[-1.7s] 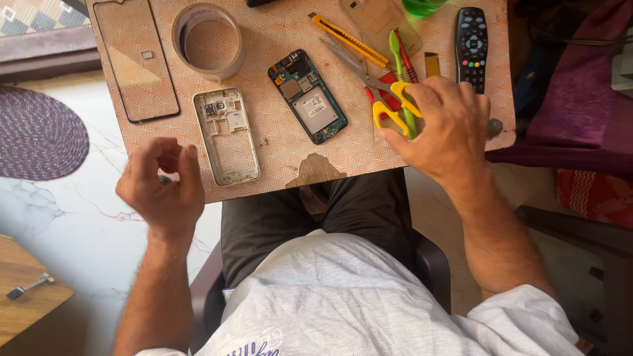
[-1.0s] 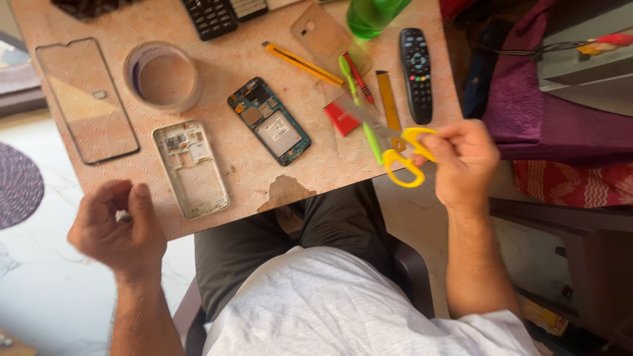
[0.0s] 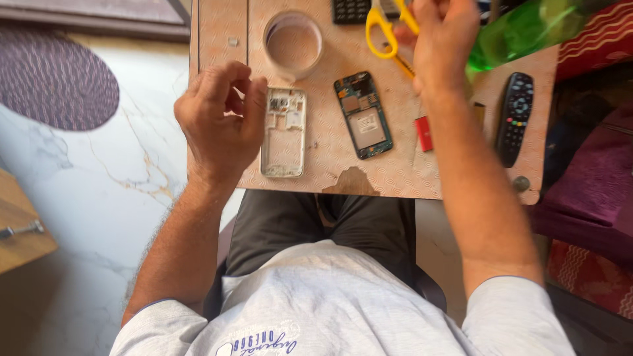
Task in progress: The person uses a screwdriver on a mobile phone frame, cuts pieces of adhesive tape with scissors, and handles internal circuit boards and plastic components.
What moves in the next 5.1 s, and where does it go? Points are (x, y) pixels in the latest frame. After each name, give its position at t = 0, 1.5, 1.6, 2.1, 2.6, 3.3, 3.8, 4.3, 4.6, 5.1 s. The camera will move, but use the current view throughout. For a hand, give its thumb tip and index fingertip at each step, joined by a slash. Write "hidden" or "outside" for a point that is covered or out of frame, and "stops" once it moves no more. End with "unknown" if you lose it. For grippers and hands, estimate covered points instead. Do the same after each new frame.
roll of adhesive tape: (294, 44) (290, 11) (289, 9) (295, 13) stops
black remote control: (514, 119) (527, 72) (526, 74) (534, 89) stops
green toothbrush: (463, 130) (463, 130) (463, 130) (463, 130) (478, 103) (470, 119) stops
yellow utility knife: (404, 67) (404, 67) (404, 67) (404, 67) (404, 67) (443, 73) (469, 100) stops
phone body with exposed circuit board: (363, 115) (363, 115) (363, 115) (363, 115) (363, 115) (363, 115) (363, 115) (364, 118) (348, 123) (348, 123)
left hand: (261, 77)/(250, 75) (258, 29)/(269, 13) (235, 27)/outside (250, 78)/(240, 44) (251, 110)/(238, 100) (252, 115)/(242, 103) (256, 112)/(249, 102) (258, 113)/(247, 97) (265, 117)/(253, 97) (255, 122)/(251, 91)
right hand: outside (513, 105)/(533, 90) (512, 102)/(535, 87) (486, 126)/(506, 121) (453, 140)/(465, 121) (446, 96)/(452, 81) (420, 134)/(444, 113) (352, 151)/(380, 118) (316, 150)/(319, 136) (309, 134)/(315, 124)

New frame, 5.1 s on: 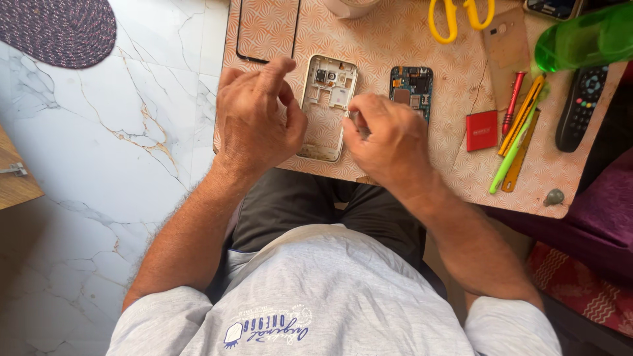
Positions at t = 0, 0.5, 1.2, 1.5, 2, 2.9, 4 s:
roll of adhesive tape: (348, 6) (348, 6) outside (367, 1) (371, 23) (365, 24) (368, 8)
left hand: (289, 100)/(292, 64) (300, 110)/(297, 85) (329, 49)/outside (348, 32)/(344, 16) (339, 41)/(335, 40) (320, 45)/(319, 38) (329, 31)/(328, 30)
right hand: (345, 118)/(355, 108) (374, 55)/(368, 23) (374, 35)/(376, 11) (371, 47)/(377, 22) (378, 55)/(379, 33) (380, 52)/(380, 27) (375, 44)/(376, 23)

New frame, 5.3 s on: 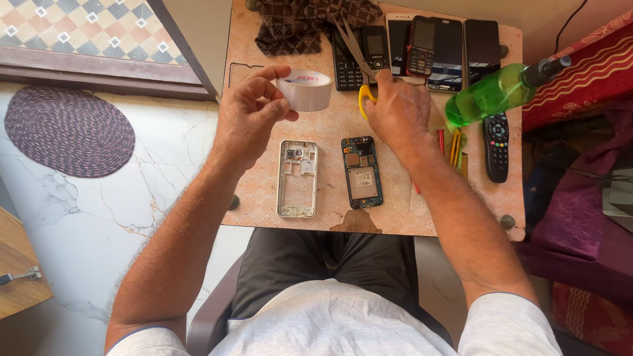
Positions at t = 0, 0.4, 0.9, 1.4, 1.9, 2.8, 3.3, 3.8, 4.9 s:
yellow-handled scissors: (370, 77) (386, 94) (359, 185) (293, 189) (296, 177) (300, 160) (346, 131) (308, 112) (330, 101)
roll of adhesive tape: (304, 90) (305, 89) (310, 84) (312, 82) (315, 86) (329, 105) (310, 108) (314, 105) (333, 101)
brown patterned cloth: (312, 24) (300, 17) (300, 30) stops
left hand: (284, 101)/(286, 108) (281, 100)/(287, 95) (281, 98)/(290, 71) (281, 103)/(288, 101) (285, 106)/(289, 102) (298, 117)/(308, 107) (284, 124)/(296, 101) (249, 123)/(251, 125) (226, 162)/(229, 158)
right hand: (367, 102)/(383, 81) (400, 113)/(405, 86) (396, 208)/(371, 173) (324, 210)/(309, 188) (324, 194)/(312, 179) (324, 171)/(316, 163) (352, 155)/(369, 125) (336, 120)/(345, 92) (345, 118)/(366, 89)

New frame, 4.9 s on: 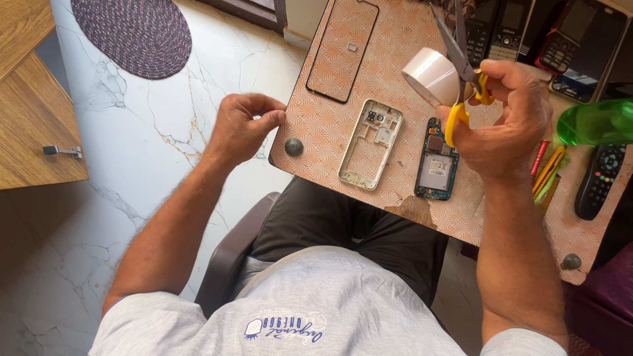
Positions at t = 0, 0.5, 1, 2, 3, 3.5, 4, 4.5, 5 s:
yellow-handled scissors: (467, 79) (443, 100) (436, 104) (449, 78) (426, 187) (428, 166) (432, 156) (438, 154) (444, 147)
roll of adhesive tape: (433, 77) (411, 99) (427, 116) (434, 90) (485, 47) (484, 60) (480, 78) (483, 85) (468, 99)
left hand: (282, 114)/(286, 109) (366, 105)/(368, 100) (406, 109)/(402, 102) (397, 83)/(395, 90) (419, 42)/(447, 13) (417, 61)/(439, 46) (415, 77)/(439, 58) (419, 83)/(437, 73) (418, 95)/(443, 67)
right hand: (440, 100)/(484, 73) (419, 126)/(462, 80) (425, 130)/(455, 86) (432, 108)/(466, 61) (420, 213)/(400, 183) (416, 185)/(404, 161) (420, 173)/(409, 153) (428, 174)/(412, 151) (433, 167)/(416, 146)

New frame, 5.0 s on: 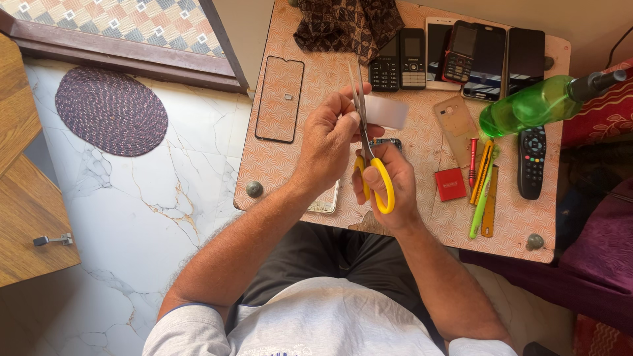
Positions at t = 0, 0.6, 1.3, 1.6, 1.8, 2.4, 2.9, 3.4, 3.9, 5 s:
yellow-handled scissors: (367, 150) (424, 121) (400, 76) (412, 106) stops
roll of adhesive tape: (381, 112) (368, 90) (355, 69) (354, 98) stops
white plastic phone frame: (323, 185) (323, 185) (323, 185) (323, 185) (323, 185) (323, 185) (323, 185) (323, 185) (331, 169) (320, 160)
left hand: (351, 117)/(366, 93) (342, 93)/(349, 87) (334, 95)/(326, 98) (349, 114)/(351, 106) (354, 134)/(350, 126) (357, 141)/(363, 127) (339, 109)/(341, 111) (310, 169)/(304, 153) (321, 170)/(310, 153) (381, 223)/(383, 217)
right hand: (373, 171)/(363, 159) (407, 141)/(424, 124) (411, 93)/(410, 91) (398, 96)/(401, 93) (376, 125)/(383, 117) (365, 143)/(369, 136) (374, 143)/(377, 135) (382, 176)/(388, 153) (356, 181)/(362, 159) (389, 157)/(398, 122)

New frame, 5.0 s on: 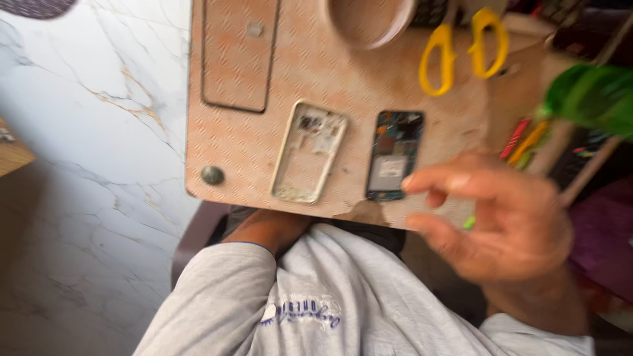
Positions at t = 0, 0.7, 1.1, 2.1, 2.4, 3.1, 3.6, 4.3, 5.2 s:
white plastic phone frame: (310, 151) (310, 151) (310, 151) (321, 160) (294, 138) (310, 163) (304, 166) (306, 188) (359, 174)
left hand: (376, 195)/(379, 182) (391, 206)/(387, 193) (362, 282)/(357, 264) (309, 160)/(342, 115) (274, 129)/(310, 91) (279, 169)/(323, 95) (268, 163)/(321, 98) (263, 235)/(314, 115) (326, 195)/(333, 103)
right hand: (416, 228)/(450, 173) (360, 198)/(373, 160) (345, 184)/(368, 155) (362, 189)/(414, 155) (377, 203)/(421, 184) (361, 190)/(382, 183) (357, 194)/(355, 190) (375, 176)/(413, 143) (384, 195)/(409, 158)

